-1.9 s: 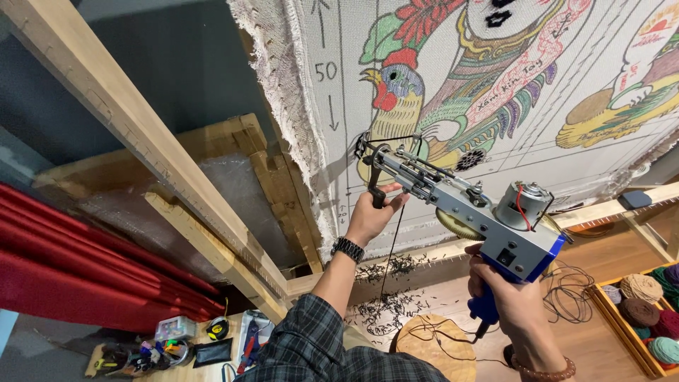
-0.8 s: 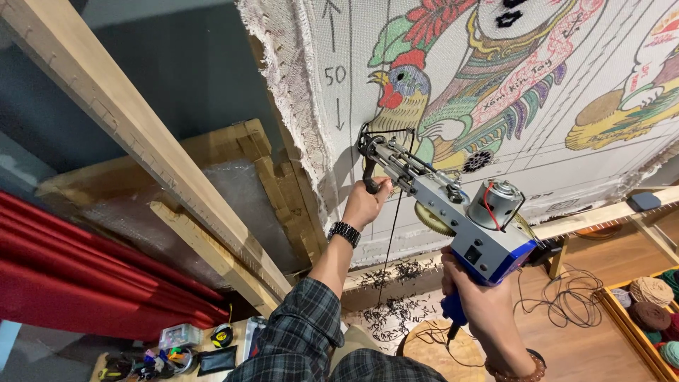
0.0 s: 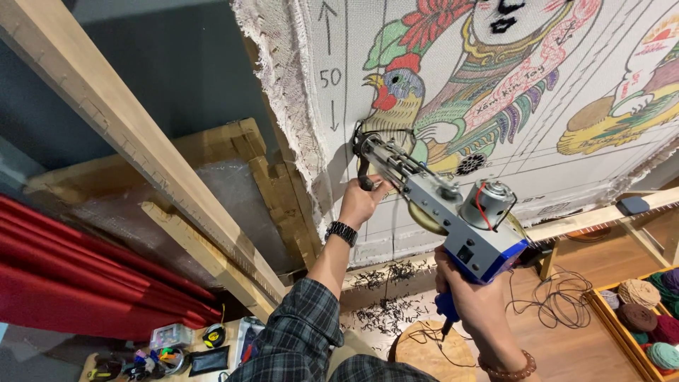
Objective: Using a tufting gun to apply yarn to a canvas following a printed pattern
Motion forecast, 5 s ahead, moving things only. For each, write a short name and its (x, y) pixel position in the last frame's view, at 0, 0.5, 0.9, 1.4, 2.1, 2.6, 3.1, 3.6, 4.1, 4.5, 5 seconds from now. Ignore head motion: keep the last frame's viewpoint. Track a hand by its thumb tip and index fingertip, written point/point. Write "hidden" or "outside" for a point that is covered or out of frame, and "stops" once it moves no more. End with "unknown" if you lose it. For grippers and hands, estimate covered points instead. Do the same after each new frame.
silver and blue tufting gun: (450, 215) (502, 235) (532, 242) (514, 250) (500, 241) (490, 240) (483, 237) (461, 232) (452, 232) stops
thin gold tweezers: (518, 226) (583, 249) (623, 260) (599, 260) (581, 251) (569, 249) (558, 245) (530, 247) (514, 253) stops
left hand: (391, 182)/(387, 181) (426, 204)/(411, 208) (444, 204)/(447, 209) (440, 218)/(440, 221) (431, 214)/(419, 214) (423, 213)/(424, 216) (419, 211)/(417, 210) (405, 203)/(402, 210) (395, 203)/(390, 213) (389, 210)/(387, 214) (376, 214)/(375, 215)
right hand: (440, 258)/(438, 258) (487, 280)/(487, 273) (517, 288)/(517, 290) (509, 292)/(503, 280) (494, 283)/(488, 271) (484, 281)/(477, 272) (476, 277)/(474, 272) (446, 272)/(444, 268) (432, 271)/(425, 263) stops

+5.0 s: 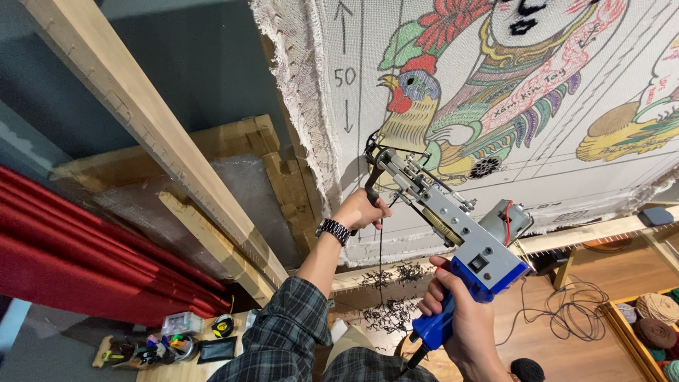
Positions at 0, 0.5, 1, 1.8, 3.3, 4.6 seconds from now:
silver and blue tufting gun: (462, 230) (460, 227) (460, 221) (459, 218) (454, 213) (457, 209)
thin gold tweezers: (524, 255) (519, 252) (518, 245) (523, 235) hidden hidden
left hand: (384, 214)/(383, 215) (396, 203)/(393, 204) (395, 192)/(390, 192) (396, 187)/(393, 188) (403, 180)/(401, 179) (404, 181)/(403, 176)
right hand: (438, 269)/(431, 260) (435, 269)/(430, 262) (435, 260)/(429, 255) (438, 260)/(435, 256) (473, 272)/(499, 278) (468, 268)/(474, 247)

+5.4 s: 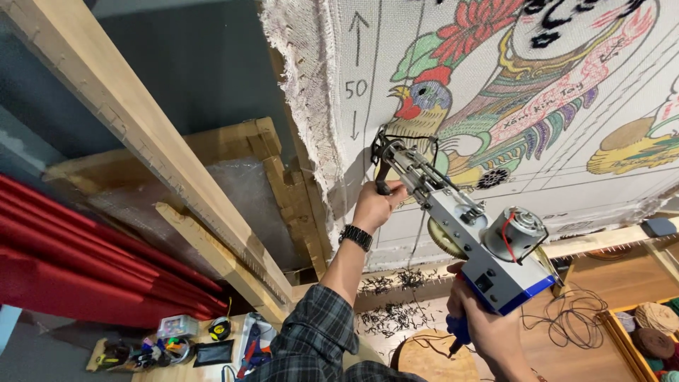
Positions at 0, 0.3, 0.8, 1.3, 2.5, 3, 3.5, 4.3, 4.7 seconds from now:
silver and blue tufting gun: (472, 237) (469, 235) (470, 238) (471, 235) (564, 265) (547, 261) (416, 257) (367, 252) (372, 254)
thin gold tweezers: (547, 261) (546, 266) (541, 268) (540, 266) (667, 292) (651, 260) (475, 222) (428, 232) (435, 235)
left hand: (404, 191)/(405, 189) (404, 191)/(402, 188) (398, 193)/(400, 188) (397, 194)/(399, 186) (466, 218)/(457, 222) (437, 234)/(442, 239) (353, 270)/(359, 286) (311, 254)/(309, 254) (315, 253)/(314, 268)
right hand: (458, 285)/(450, 272) (448, 284)/(446, 282) (444, 284)/(434, 271) (444, 282)/(438, 274) (545, 325)/(535, 316) (571, 321)/(567, 323) (540, 211)/(474, 212) (406, 149)/(408, 149) (385, 153)/(392, 147)

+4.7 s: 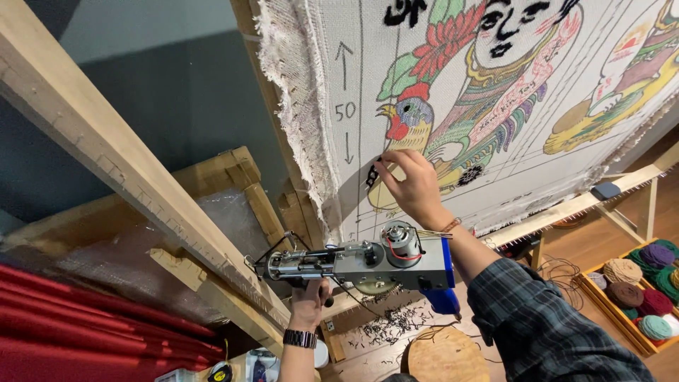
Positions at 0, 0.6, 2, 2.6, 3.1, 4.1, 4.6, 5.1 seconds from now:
silver and blue tufting gun: (373, 263) (364, 269) (381, 253) (377, 295) (387, 288) (387, 266) (389, 262) (397, 263)
thin gold tweezers: (430, 233) (419, 234) (466, 162) (400, 171) (458, 182) (409, 187) (407, 184) (401, 179)
left hand: (318, 273)/(320, 288) (312, 284)/(310, 307) (330, 282)/(335, 311) (337, 337)/(354, 370) (353, 328)/(363, 342) (334, 289)/(335, 288) (323, 274)/(328, 278) (341, 270)/(341, 278)
right hand: (378, 164)/(383, 158) (396, 174)/(398, 174) (467, 171)/(459, 185) (397, 185)/(417, 185) (450, 189)/(440, 197) (399, 192)/(398, 185) (399, 185)/(394, 181) (393, 181)/(389, 177)

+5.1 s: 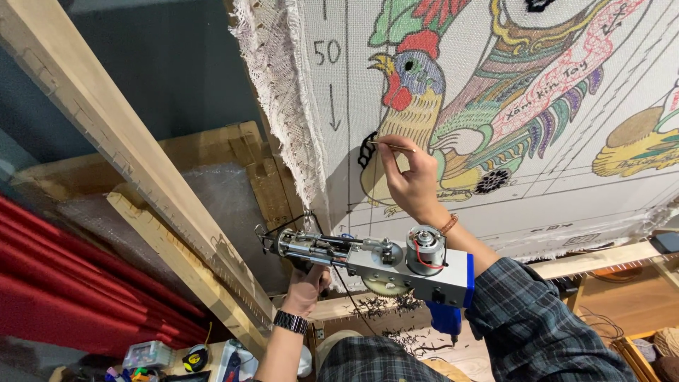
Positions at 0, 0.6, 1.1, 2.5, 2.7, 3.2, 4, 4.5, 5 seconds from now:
thin gold tweezers: (394, 146) (395, 152) (411, 157) (407, 161) (396, 156) (393, 155) (396, 156) (383, 151) (386, 157)
left hand: (324, 260)/(323, 269) (325, 251)/(324, 277) (322, 251)/(316, 271) (324, 254)/(318, 285) stops
right hand: (383, 148)/(379, 142) (384, 152)/(381, 144) (392, 153)/(387, 149) (390, 159)/(384, 157) (386, 154)/(380, 149) (384, 154)/(376, 149) (386, 155)/(378, 151) (379, 151)/(370, 146) (382, 158)/(376, 152)

